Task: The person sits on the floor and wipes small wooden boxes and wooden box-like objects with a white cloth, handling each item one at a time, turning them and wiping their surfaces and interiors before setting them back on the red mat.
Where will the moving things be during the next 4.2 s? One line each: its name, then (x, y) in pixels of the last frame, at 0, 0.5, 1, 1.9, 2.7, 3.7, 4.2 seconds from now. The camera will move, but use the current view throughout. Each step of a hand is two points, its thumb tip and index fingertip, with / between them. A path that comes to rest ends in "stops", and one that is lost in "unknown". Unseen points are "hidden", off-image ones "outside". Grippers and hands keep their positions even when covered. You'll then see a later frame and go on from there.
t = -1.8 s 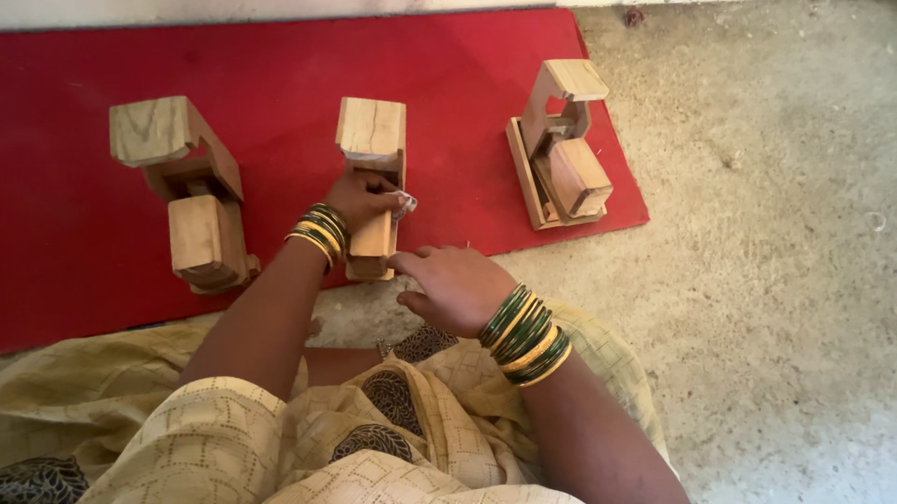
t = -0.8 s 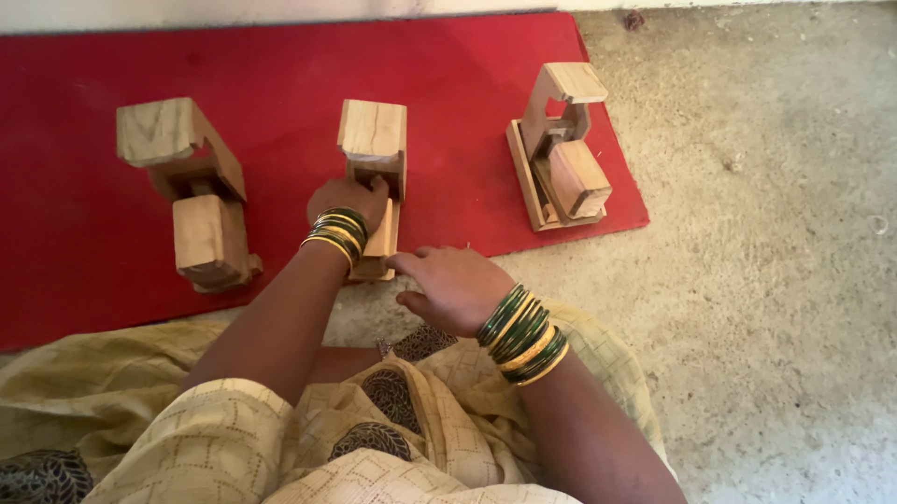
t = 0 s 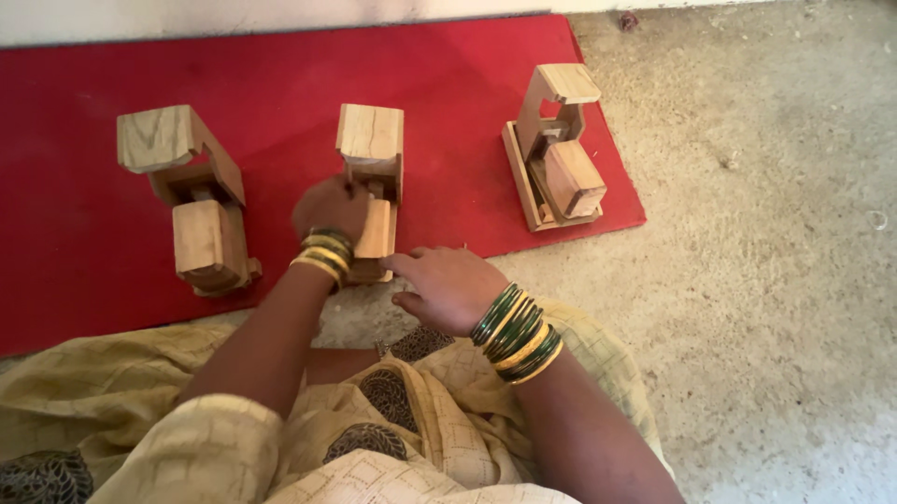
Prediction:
wooden toy truck with pale roof: (370, 179) (370, 179) (370, 179) (373, 197) (379, 200) (336, 193) (272, 189)
white cloth: hidden (374, 141) (396, 149) (364, 132) (388, 142) (357, 185) (362, 203)
left hand: (363, 184)/(351, 191) (378, 129)/(359, 135) (413, 163)/(377, 108) (339, 107)/(367, 95) (381, 150)/(371, 110) (377, 254)/(323, 214) (315, 244)/(250, 203)
right hand: (400, 300)/(391, 261) (395, 294)/(389, 262) (387, 235)/(387, 219) (364, 177)/(377, 119) (385, 164)/(381, 126) (374, 172)/(382, 170) (381, 186)/(386, 187)

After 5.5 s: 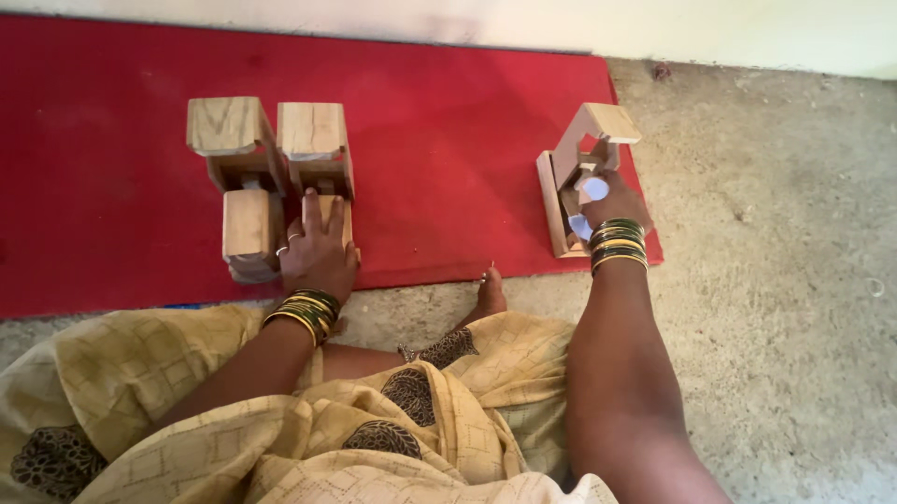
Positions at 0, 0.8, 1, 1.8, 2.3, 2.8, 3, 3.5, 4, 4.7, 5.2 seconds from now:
narrow wooden toy truck: (594, 171) (434, 175) (422, 181) (418, 188) stops
white cloth: (590, 203) (420, 208) (407, 214) (444, 193) (439, 203) (450, 220) (446, 259) (451, 220) (418, 202) (426, 207) (411, 229)
right hand: (588, 205)/(605, 172) (408, 240)/(434, 175) (405, 221)/(421, 183) (432, 206)/(440, 182) (440, 214)/(441, 201) (447, 243)/(450, 235) (442, 278)/(446, 274) (453, 237)/(449, 215) (426, 237)/(439, 205) (437, 209)/(434, 179) (415, 215)/(410, 203)

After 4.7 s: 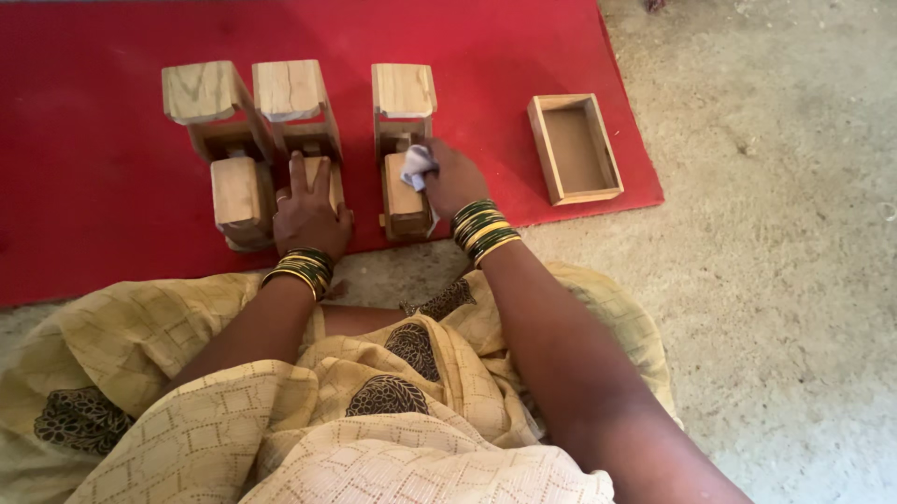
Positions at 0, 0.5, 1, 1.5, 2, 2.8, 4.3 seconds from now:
white cloth: (418, 167) (405, 190) (379, 172) (373, 197) (374, 187) (383, 207) (416, 151)
left hand: (344, 209)/(324, 156) (343, 209)/(323, 158) (372, 216)/(361, 156) (385, 207)/(377, 182) (394, 188)/(381, 181) (379, 220)/(374, 191) (417, 237)/(390, 178)
right hand: (429, 168)/(424, 137) (407, 174)/(401, 164) (386, 207)/(372, 177) (414, 202)/(412, 155) (402, 201)/(399, 149) (395, 212)/(397, 154) (429, 146)/(428, 139)

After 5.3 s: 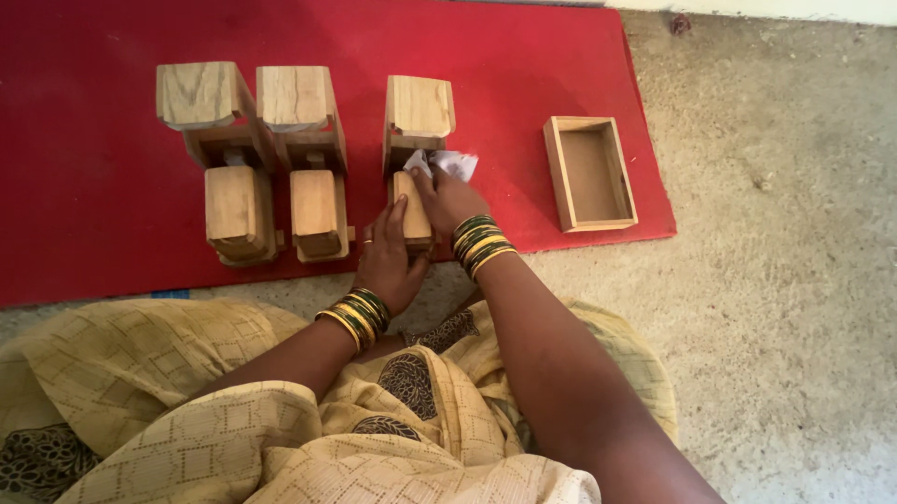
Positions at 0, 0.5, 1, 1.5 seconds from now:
white cloth: (440, 165) (421, 157) (412, 158) (443, 169)
left hand: (427, 254)/(400, 194) (427, 256)/(398, 196) (414, 219)/(405, 170) (399, 171)/(401, 158)
right hand: (417, 176)/(425, 167) (406, 177)/(405, 151) (420, 166)/(418, 155) (408, 174)/(412, 159)

